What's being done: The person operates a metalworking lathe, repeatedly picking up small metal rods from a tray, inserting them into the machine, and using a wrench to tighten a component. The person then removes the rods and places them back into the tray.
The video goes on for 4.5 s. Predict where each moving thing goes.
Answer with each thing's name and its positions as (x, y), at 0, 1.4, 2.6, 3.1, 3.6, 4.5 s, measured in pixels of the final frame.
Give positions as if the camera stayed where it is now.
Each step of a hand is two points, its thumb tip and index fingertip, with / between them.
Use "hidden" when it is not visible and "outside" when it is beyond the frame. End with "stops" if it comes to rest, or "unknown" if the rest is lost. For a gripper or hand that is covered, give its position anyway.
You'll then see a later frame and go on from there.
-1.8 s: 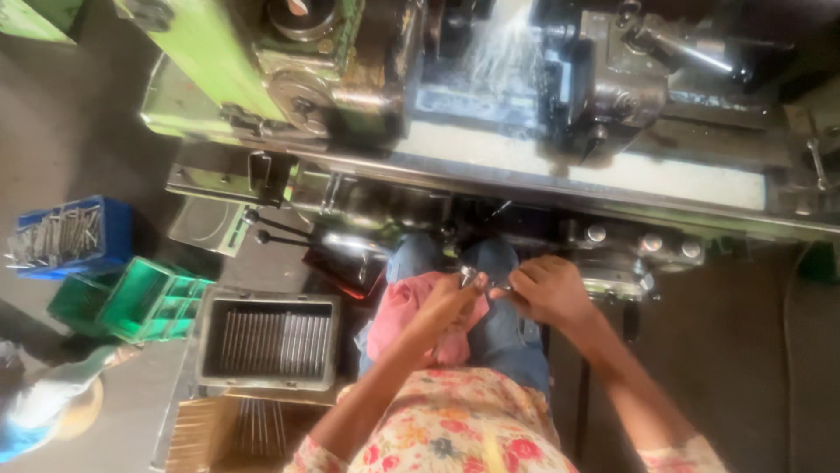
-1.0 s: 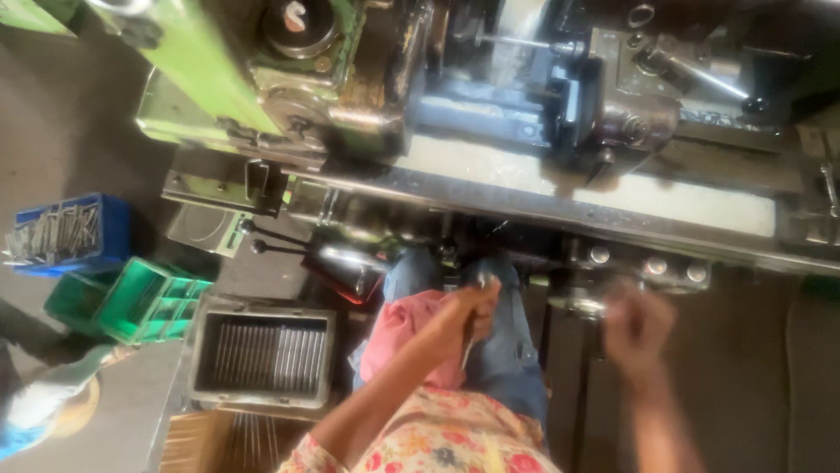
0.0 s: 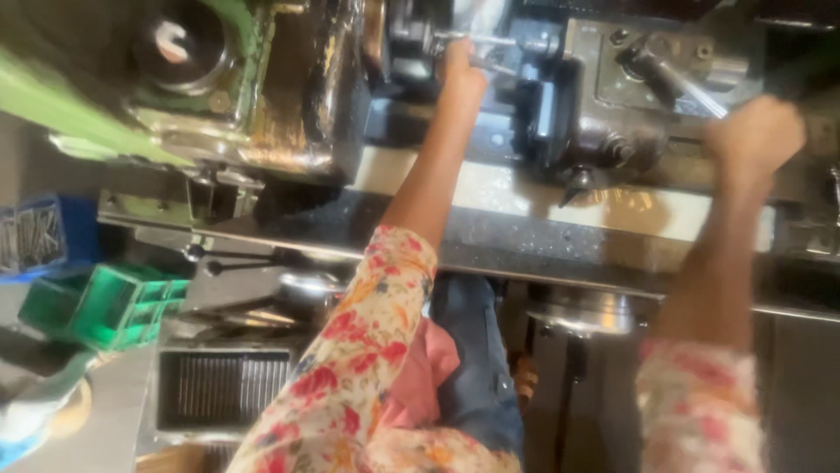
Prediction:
steel rod: (483, 38) (489, 65) (477, 49) (477, 49) hidden hidden
steel rod: (491, 66) (488, 50) (493, 42) (492, 40) (489, 38) hidden
round metal clamp collar: (433, 35) (442, 68) hidden hidden hidden (379, 348)
left hand: (476, 28)/(478, 22) (455, 22)/(458, 22) (484, 35)/(450, 22) (483, 34)/(456, 22) unknown
right hand: (714, 127)/(733, 129) (738, 105)/(758, 112) (736, 131)/(749, 125) (744, 113)/(767, 91) (663, 297)/(669, 302) (441, 330)/(430, 332)

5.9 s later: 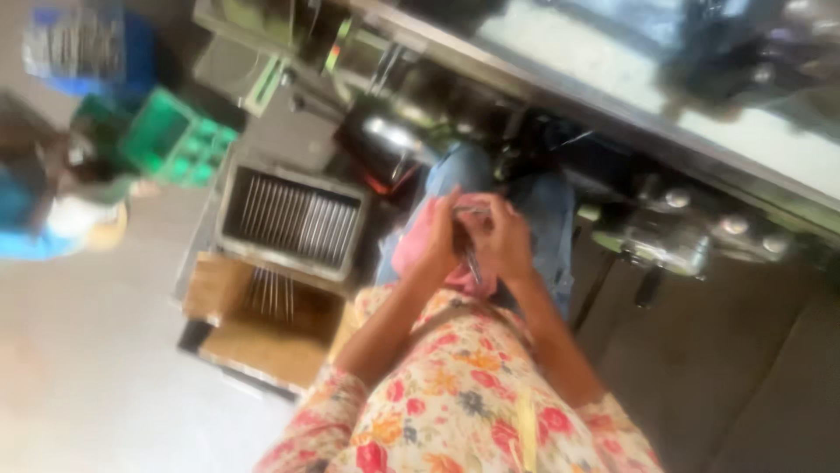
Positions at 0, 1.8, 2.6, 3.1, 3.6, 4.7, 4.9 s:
small metal wrench: (475, 210) (554, 250) (586, 244) (583, 254) (523, 231) (530, 255) (547, 256)
round metal clamp collar: (458, 212) (534, 242) (566, 237) (562, 248) (503, 228) (511, 229) (517, 232)
right hand: (469, 213)/(476, 204) (545, 244)/(555, 246) (578, 244)/(587, 245) (575, 255)/(585, 257) (519, 231)/(532, 231) (527, 254)/(539, 250) (548, 260)/(546, 253)

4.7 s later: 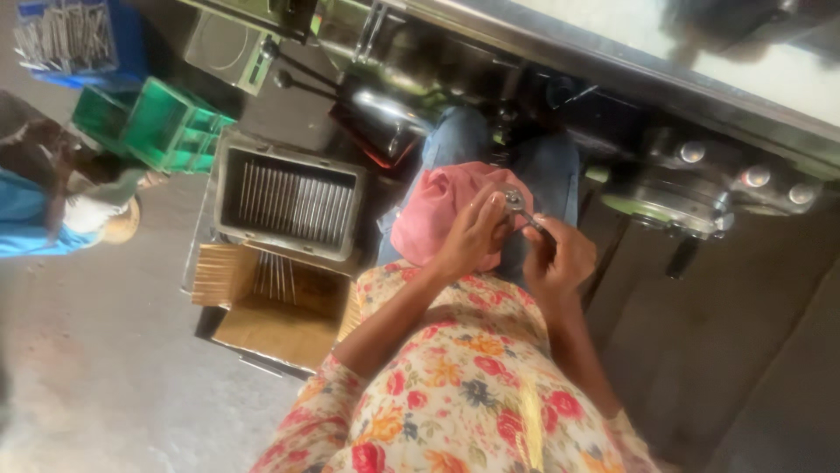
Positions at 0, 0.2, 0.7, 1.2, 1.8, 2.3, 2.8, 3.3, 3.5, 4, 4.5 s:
steel rod: (507, 206) (517, 204) hidden hidden hidden hidden (508, 178) (514, 179) (520, 180) (506, 185) outside
small metal wrench: (533, 223) (551, 223) (524, 208) hidden hidden hidden (564, 181) (555, 200) (561, 189) hidden hidden
round metal clamp collar: (512, 197) (518, 200) (508, 198) (456, 182) (478, 178) (499, 175) (512, 154) (516, 160) (522, 158) (538, 134) hidden
left hand: (498, 197)/(514, 199) (512, 203)/(523, 193) (501, 211)/(505, 194) (474, 185)/(471, 193) (514, 153)/(508, 160) (511, 174)/(505, 182) (525, 170)/(523, 176) (536, 166)/(509, 185) (541, 162)/(513, 182) (549, 142)/(534, 158) outside
right hand: (529, 223)/(542, 218) (553, 227)/(551, 220) (541, 205)/(536, 222) (497, 207)/(493, 195) (517, 190)/(513, 180) (534, 200)/(520, 187) (570, 182)/(589, 176) (542, 198)/(576, 196) (548, 185)/(582, 193) (680, 183)/(672, 188) outside

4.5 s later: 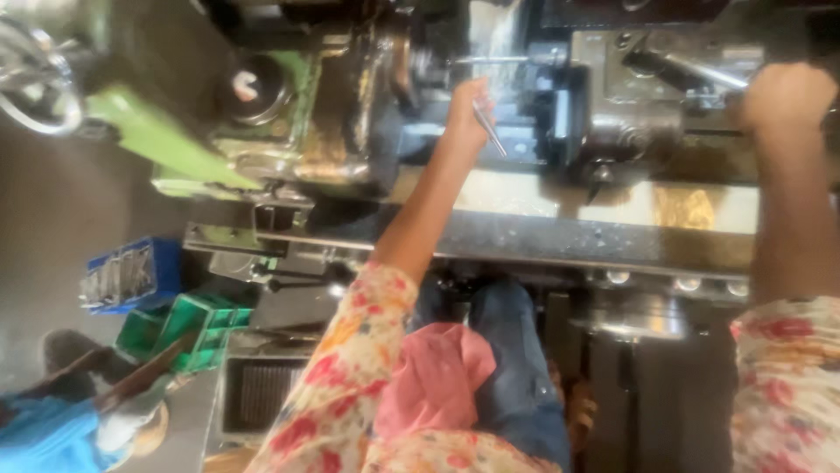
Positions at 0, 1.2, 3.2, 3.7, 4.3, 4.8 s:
steel rod: (492, 59) (500, 97) (464, 59) (283, 379) (425, 369) (409, 375)
steel rod: (488, 129) (497, 82) (495, 61) (495, 61) hidden hidden
round metal clamp collar: (444, 62) (456, 94) hidden (282, 373) (421, 367) (405, 374)
round metal clamp collar: hidden (471, 75) hidden (451, 59) hidden hidden
left hand: (478, 55)/(484, 64) (495, 81)/(489, 62) (401, 26)/(407, 28) (300, 355)/(301, 356) (448, 355)/(442, 371) (434, 357)/(425, 372)
right hand: (717, 96)/(775, 83) (747, 96)/(775, 100) (670, 298)/(678, 309) (589, 267)/(591, 272) (478, 354)/(464, 359) (468, 356)/(453, 367)

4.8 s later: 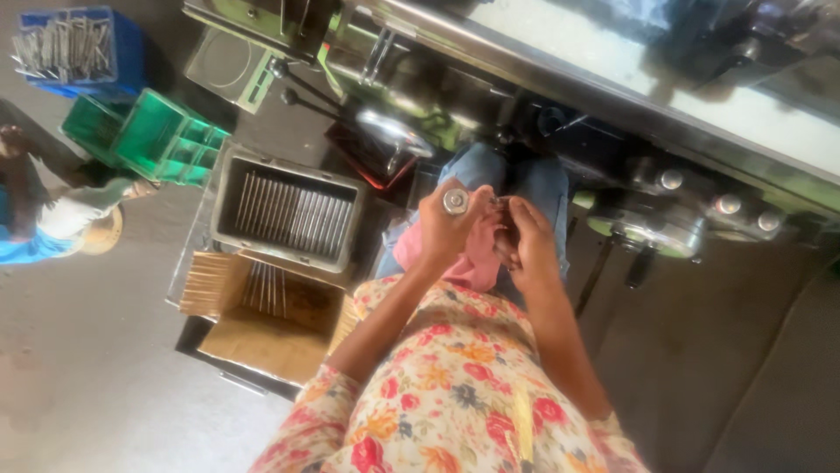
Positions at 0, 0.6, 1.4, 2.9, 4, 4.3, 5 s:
steel rod: (454, 204) (445, 218) (464, 258) hidden hidden hidden hidden
small metal wrench: (499, 202) (485, 210) (481, 206) (566, 237) (515, 208) (533, 201) hidden
round metal clamp collar: (454, 200) (444, 216) (456, 207) (548, 228) (487, 197) (503, 188) hidden
left hand: (487, 192)/(469, 206) (476, 200)/(472, 209) (453, 183)/(469, 215) (302, 287)/(297, 288) (415, 191)/(416, 176) (497, 210)/(503, 182) (486, 221)/(490, 200)
right hand: (518, 201)/(497, 209) (495, 202)/(489, 217) (472, 210)/(483, 203) (564, 238)/(574, 238) (506, 206)/(517, 205) (520, 199)/(529, 196) (509, 212)/(505, 224)

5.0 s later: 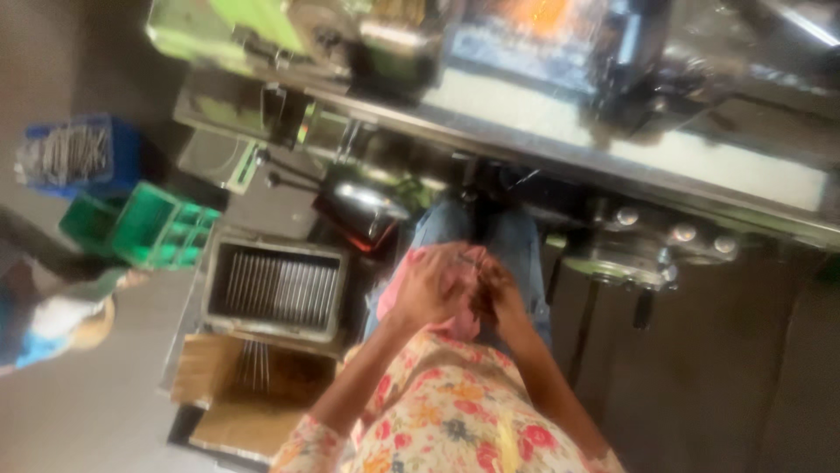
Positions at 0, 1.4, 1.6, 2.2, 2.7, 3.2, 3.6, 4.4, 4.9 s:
steel rod: hidden hidden hidden hidden (448, 307) (438, 259) (442, 257) (519, 147) (580, 8)
small metal wrench: hidden hidden hidden hidden (491, 274) (480, 259) (476, 258) hidden hidden
tailstock lever with black knob: (801, 22) (801, 22) (801, 22) (801, 22) (801, 22) (801, 22) (801, 22) (793, 9) (782, 15)
round metal clamp collar: hidden (438, 248) (442, 252) (438, 269) (452, 263) (444, 243) (449, 241) (524, 81) hidden
left hand: (460, 277)/(460, 258) (457, 232)/(458, 232) (454, 239)/(454, 240) (462, 260)/(462, 260) (471, 267)/(471, 268) (458, 245)/(453, 255) (457, 240)/(449, 263) (520, 96)/(532, 104) outside
right hand: (485, 263)/(483, 275) (456, 261)/(446, 251) (474, 259)/(458, 258) (477, 276)/(467, 261) (496, 271)/(504, 262) (481, 260)/(496, 256) (482, 265)/(493, 257) (774, 58)/(794, 67) (782, 60)/(807, 65)

